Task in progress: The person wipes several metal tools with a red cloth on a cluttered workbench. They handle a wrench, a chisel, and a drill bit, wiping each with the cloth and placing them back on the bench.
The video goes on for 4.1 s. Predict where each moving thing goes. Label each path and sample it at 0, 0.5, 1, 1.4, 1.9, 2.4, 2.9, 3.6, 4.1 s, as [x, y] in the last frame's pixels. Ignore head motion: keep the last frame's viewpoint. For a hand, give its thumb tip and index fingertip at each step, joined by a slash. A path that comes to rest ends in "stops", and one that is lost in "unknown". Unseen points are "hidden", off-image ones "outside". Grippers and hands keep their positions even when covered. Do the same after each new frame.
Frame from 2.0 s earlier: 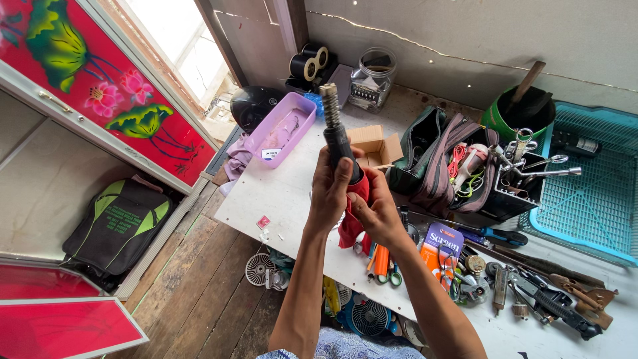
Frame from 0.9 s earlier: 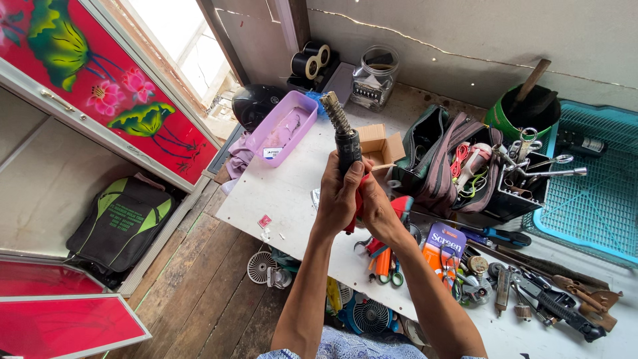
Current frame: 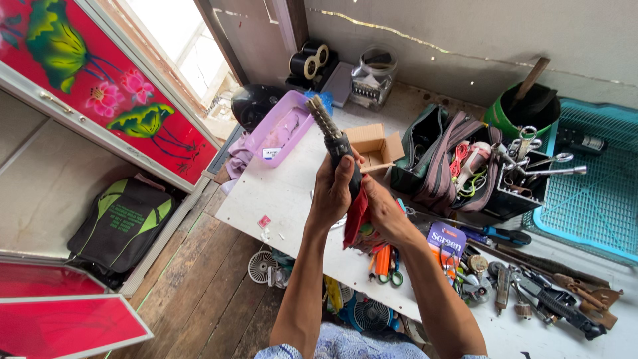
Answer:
black-handled round brush tool with cord: [336, 145] [334, 148] [337, 147] [338, 152] [334, 147] [326, 146] [333, 147] [332, 141] [327, 126]
red cloth: [356, 216] [357, 212] [365, 190] [364, 217] [365, 215] [362, 229] [359, 239] [362, 241] [358, 231]
left hand: [345, 158]/[357, 160] [361, 162]/[352, 155] [366, 170]/[358, 159] [364, 171]/[357, 149] [361, 165]/[345, 157] [360, 171]/[342, 148] [369, 179]/[346, 142] [358, 167]/[325, 144] [354, 165]/[322, 151]
right hand: [368, 181]/[346, 184] [363, 191]/[358, 172] [366, 194]/[374, 171] [384, 177]/[363, 162] [387, 178]/[367, 180] [381, 180]/[361, 178] [366, 187]/[350, 190] [351, 198]/[344, 206] [351, 207]/[352, 199]

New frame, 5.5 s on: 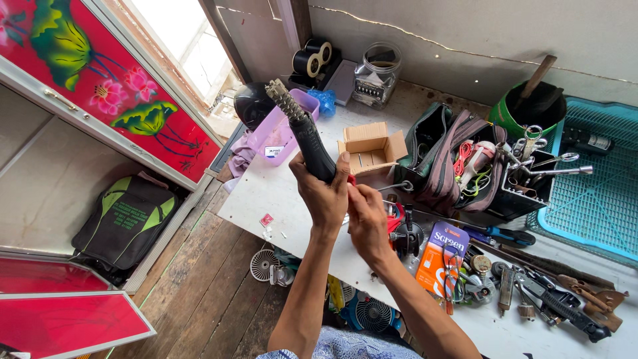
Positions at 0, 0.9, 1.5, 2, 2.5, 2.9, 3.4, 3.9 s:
black-handled round brush tool with cord: [304, 130] [327, 132] [347, 134] [349, 135] [356, 139] [365, 142] [369, 146] [372, 146]
red cloth: [352, 183] [361, 198] [377, 185] [373, 185] [379, 173] [379, 172] [380, 179] [385, 181]
left hand: [346, 155]/[315, 154] [356, 167]/[337, 166] [367, 171]/[347, 165] [368, 172]/[348, 164] [377, 181]/[354, 171] [382, 186]/[359, 173] [383, 192]/[360, 177] [382, 190]/[363, 172]
right hand: [348, 201]/[349, 183] [368, 197]/[365, 172] [378, 176]/[376, 164] [377, 171]/[371, 162] [384, 155]/[378, 152] [388, 154]/[381, 151] [386, 149]/[379, 155] [402, 150]/[404, 140]

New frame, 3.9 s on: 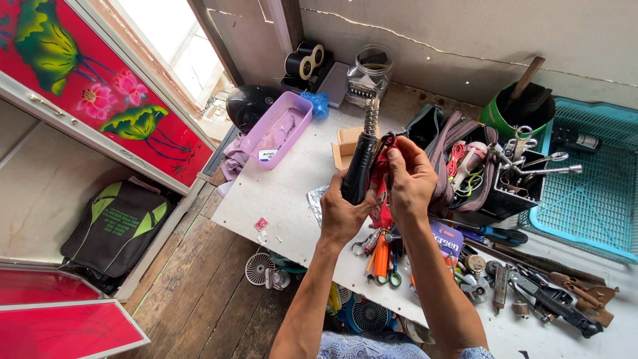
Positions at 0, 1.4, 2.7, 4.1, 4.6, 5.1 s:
black-handled round brush tool with cord: [366, 147] [476, 86] [521, 90] [496, 96] stops
red cloth: [380, 182] [484, 210] [529, 174] [540, 154] [509, 171] [461, 228]
left hand: [377, 190]/[357, 173] [513, 124]/[494, 117] [531, 98]/[528, 75] [548, 118]/[543, 113] [520, 139]/[523, 133] [460, 189]/[453, 187]
right hand: [395, 150]/[396, 140] [516, 154]/[524, 146] [544, 91]/[550, 86] [560, 109]/[553, 86] [514, 153]/[510, 157] [472, 204]/[463, 206]

